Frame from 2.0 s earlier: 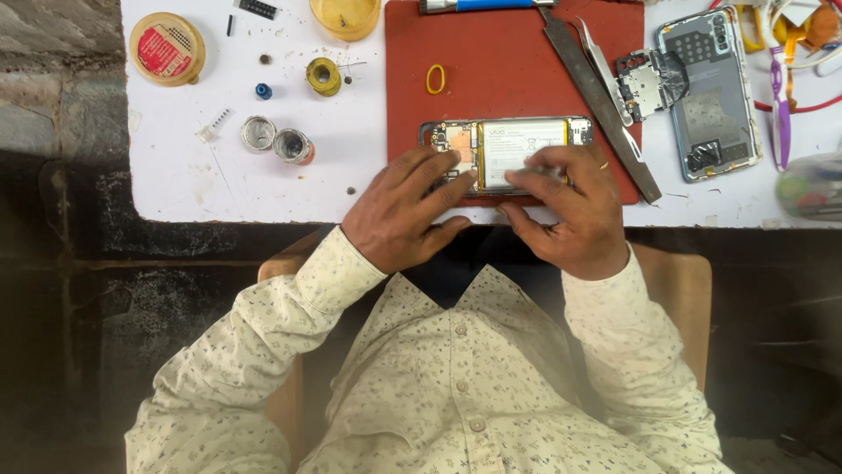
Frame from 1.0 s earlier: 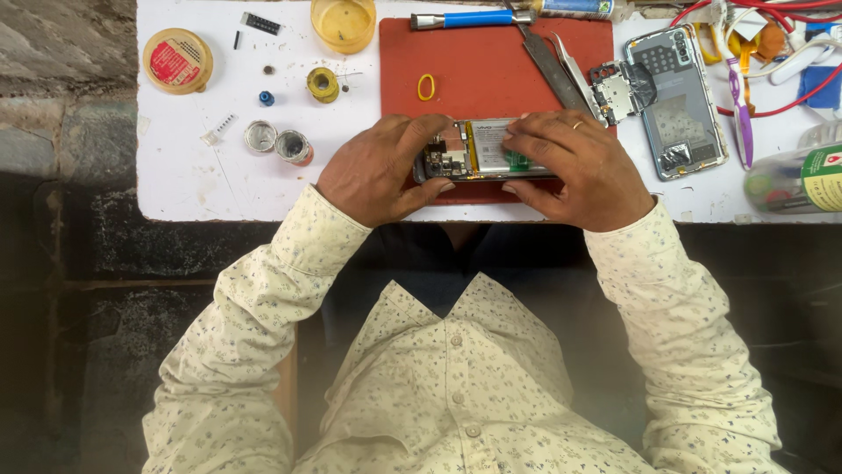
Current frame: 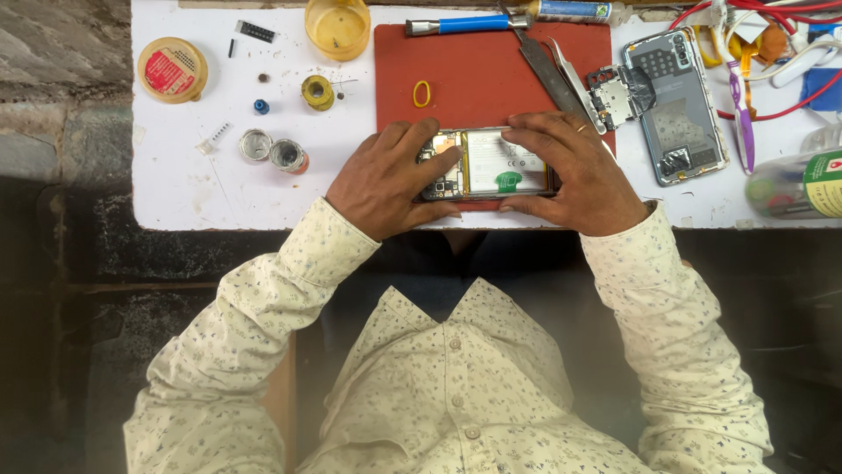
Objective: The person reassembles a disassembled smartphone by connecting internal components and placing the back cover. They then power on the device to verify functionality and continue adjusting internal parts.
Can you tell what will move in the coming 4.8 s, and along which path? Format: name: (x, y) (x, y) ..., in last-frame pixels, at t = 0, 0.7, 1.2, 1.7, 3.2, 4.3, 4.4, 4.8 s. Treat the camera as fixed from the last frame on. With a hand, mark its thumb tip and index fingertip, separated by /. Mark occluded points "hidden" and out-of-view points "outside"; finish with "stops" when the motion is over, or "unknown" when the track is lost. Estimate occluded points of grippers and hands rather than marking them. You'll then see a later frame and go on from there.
opened vivo smartphone with exposed battery: (497, 163) (487, 147) (448, 130) (430, 123) (420, 110) (417, 106) (419, 104) (420, 90)
left hand: (453, 220)/(453, 149) (461, 199)/(459, 155) (437, 180)/(426, 133) (416, 169)/(406, 131) (406, 158)/(393, 116) (407, 152)/(396, 109) (409, 151)/(398, 108) (409, 138)/(398, 96)
right hand: (505, 214)/(505, 136) (476, 130)/(464, 124) (429, 113)/(418, 115) (428, 107)/(403, 113) (420, 113)/(410, 100) (431, 110)/(397, 95) (432, 109)/(398, 93) (430, 98)/(397, 79)

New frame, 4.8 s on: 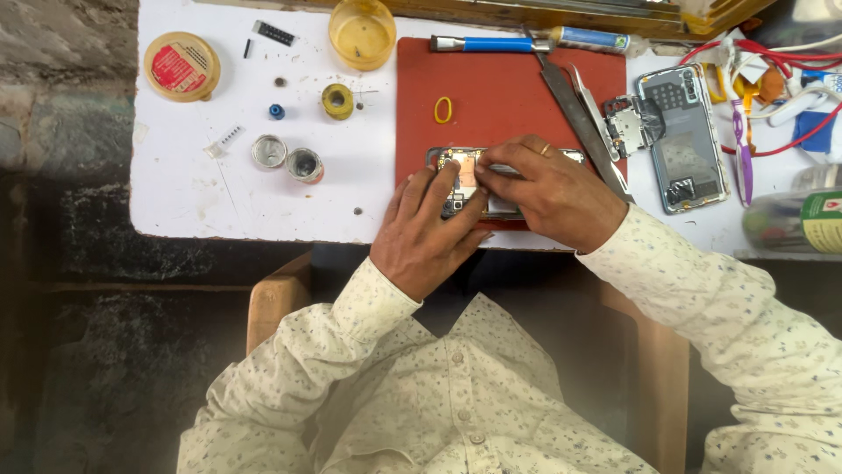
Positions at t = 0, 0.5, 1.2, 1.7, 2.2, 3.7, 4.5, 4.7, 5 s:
opened vivo smartphone with exposed battery: (504, 184) (551, 221) (573, 233) (583, 231) (618, 208) (571, 229) (557, 215) (557, 215) (555, 206)
dark grey phone back cover: hidden hidden (545, 247) (549, 256) (470, 214) (241, 132) stops
left hand: (487, 233)/(482, 191) (502, 269)/(509, 204) (492, 245)/(493, 205) (481, 258)/(489, 249) (361, 257)/(358, 296) (528, 233)/(540, 217) (520, 230)/(550, 217) (521, 231)/(554, 217) (530, 218)/(551, 206)
right hand: (511, 190)/(479, 171) (572, 261)/(578, 189) (605, 262)/(600, 211) (602, 277)/(590, 213) (627, 268)/(646, 182) (583, 247)/(597, 216) (563, 228)/(567, 220) (563, 224)/(568, 222) (562, 211)/(567, 208)

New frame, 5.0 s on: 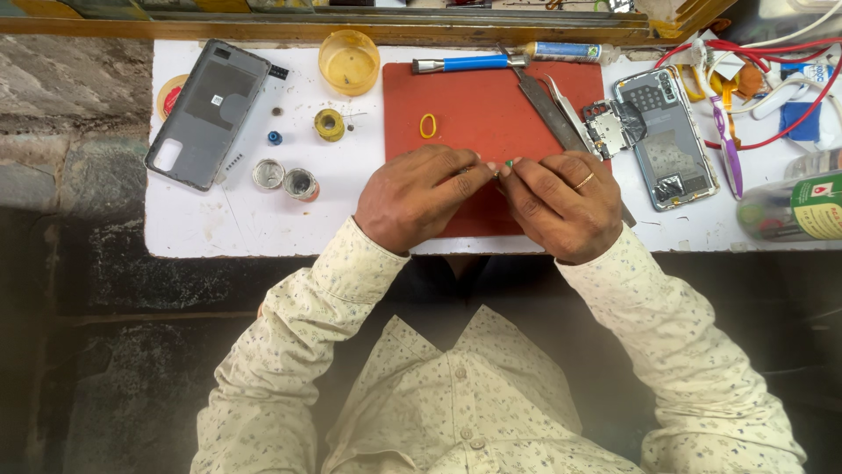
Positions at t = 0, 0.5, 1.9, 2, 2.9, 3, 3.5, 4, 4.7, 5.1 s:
opened vivo smartphone with exposed battery: (495, 167) (495, 165) (488, 191) (487, 191) (483, 190) (483, 190) (494, 191) (516, 201) (501, 365) (502, 364)
left hand: (473, 182)/(488, 165) (476, 172)/(485, 141) (472, 202)/(479, 198) (473, 205)/(480, 199) (468, 202)/(470, 199) (468, 201)/(472, 198) (471, 199)/(477, 191) (487, 223)/(460, 170) (480, 364)/(495, 339) (475, 335)/(505, 320)
right hand: (505, 175)/(505, 168) (513, 167)/(509, 157) (506, 197)/(503, 189) (503, 199)/(502, 193) (499, 193)/(502, 194) (498, 193)/(503, 194) (508, 204)/(508, 186) (545, 224)/(548, 208) (518, 415)/(516, 399) (516, 473)/(526, 424)

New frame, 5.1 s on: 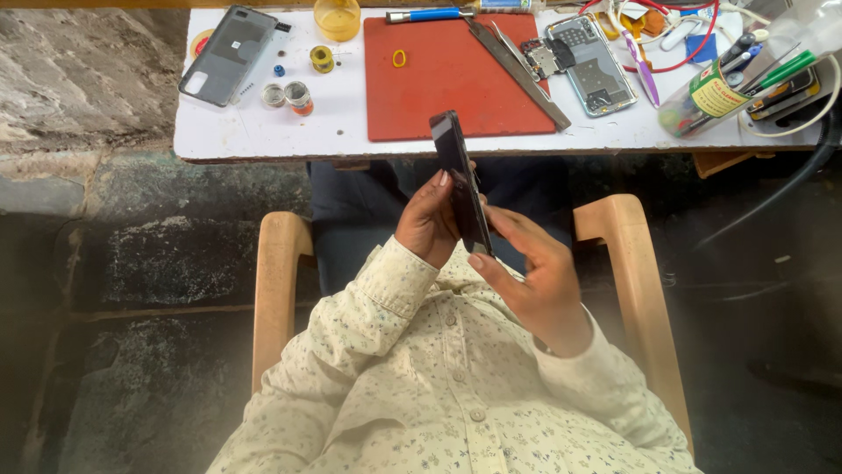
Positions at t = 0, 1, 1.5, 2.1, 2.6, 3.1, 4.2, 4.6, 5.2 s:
opened vivo smartphone with exposed battery: (462, 184) (464, 209) (462, 209) (471, 212) (499, 207) (507, 207) (391, 202) (379, 202) (379, 205)
left hand: (441, 178)/(468, 172) (449, 181)/(516, 198) (449, 182)/(504, 198) (453, 185)/(495, 202) (466, 195)/(488, 188) (467, 193)/(494, 185) (379, 210)/(388, 202) (365, 212)/(373, 205) (361, 211)/(374, 203)
right hand: (474, 258)/(479, 213) outside outside/(520, 461) (449, 267)/(473, 216) (511, 232)/(511, 207) (523, 233)/(520, 209) (492, 287)/(479, 238) outside (576, 247)/(575, 225)

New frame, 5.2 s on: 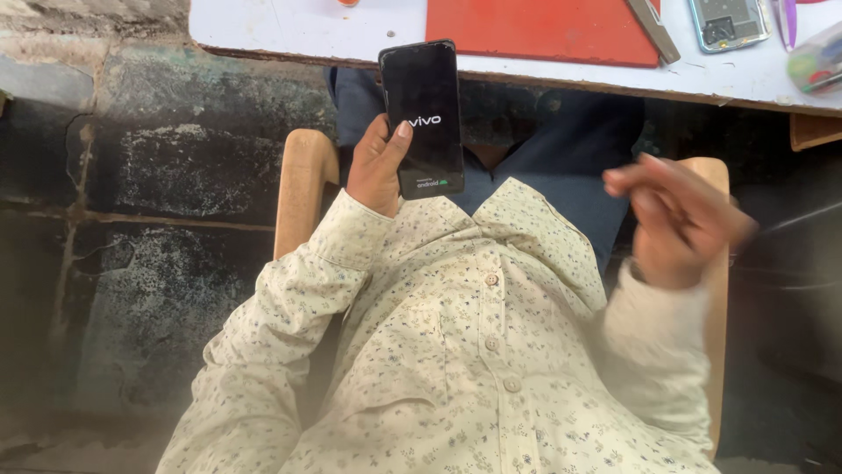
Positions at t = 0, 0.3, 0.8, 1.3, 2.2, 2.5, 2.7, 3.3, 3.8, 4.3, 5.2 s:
opened vivo smartphone with exposed battery: (424, 121) (418, 117) (420, 121) (417, 119) (421, 121) (423, 122) (423, 124) (429, 146) (437, 144) (431, 138) (425, 147)
left hand: (404, 126)/(418, 118) (400, 123)/(414, 115) (401, 126)/(416, 120) (397, 123)/(411, 117) (394, 123)/(414, 113) (399, 120)/(416, 112) (396, 121)/(419, 113) (400, 128)/(430, 123) (412, 134)/(427, 142) (404, 129)/(419, 139) (395, 135)/(415, 132)
right hand: (642, 191)/(650, 165) (557, 172)/(551, 160) (543, 167)/(537, 156) (594, 122)/(621, 121) (606, 117)/(615, 119) (607, 118)/(604, 120) (605, 132)/(609, 128) (576, 139)/(614, 123) (579, 139)/(620, 122) (577, 135)/(615, 120) (573, 131)/(605, 116)

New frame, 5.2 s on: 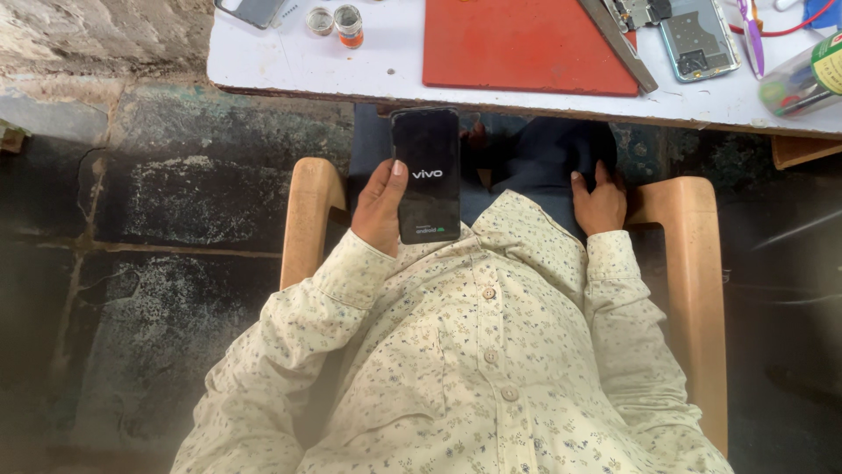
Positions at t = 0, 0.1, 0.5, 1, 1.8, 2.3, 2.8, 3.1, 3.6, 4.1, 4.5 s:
opened vivo smartphone with exposed battery: (426, 175) (421, 175) (419, 170) (413, 186) (480, 215) (483, 214) (481, 216) (480, 216) (477, 216) stops
left hand: (398, 165)/(417, 162) (392, 166)/(409, 161) (387, 164)/(406, 152) (394, 146)/(437, 174) (498, 184)/(518, 233) (454, 212)/(472, 202) (460, 221)/(467, 207) (464, 221)/(468, 211) stops
right hand: (567, 158)/(596, 143) (567, 159)/(598, 144) (563, 156)/(589, 140) (564, 157)/(591, 141) (501, 199)/(492, 187) (502, 209)/(500, 192) (501, 206)/(495, 192) (499, 204)/(492, 192) (491, 199)/(486, 189) (487, 196)/(482, 187) (485, 196)/(480, 188)

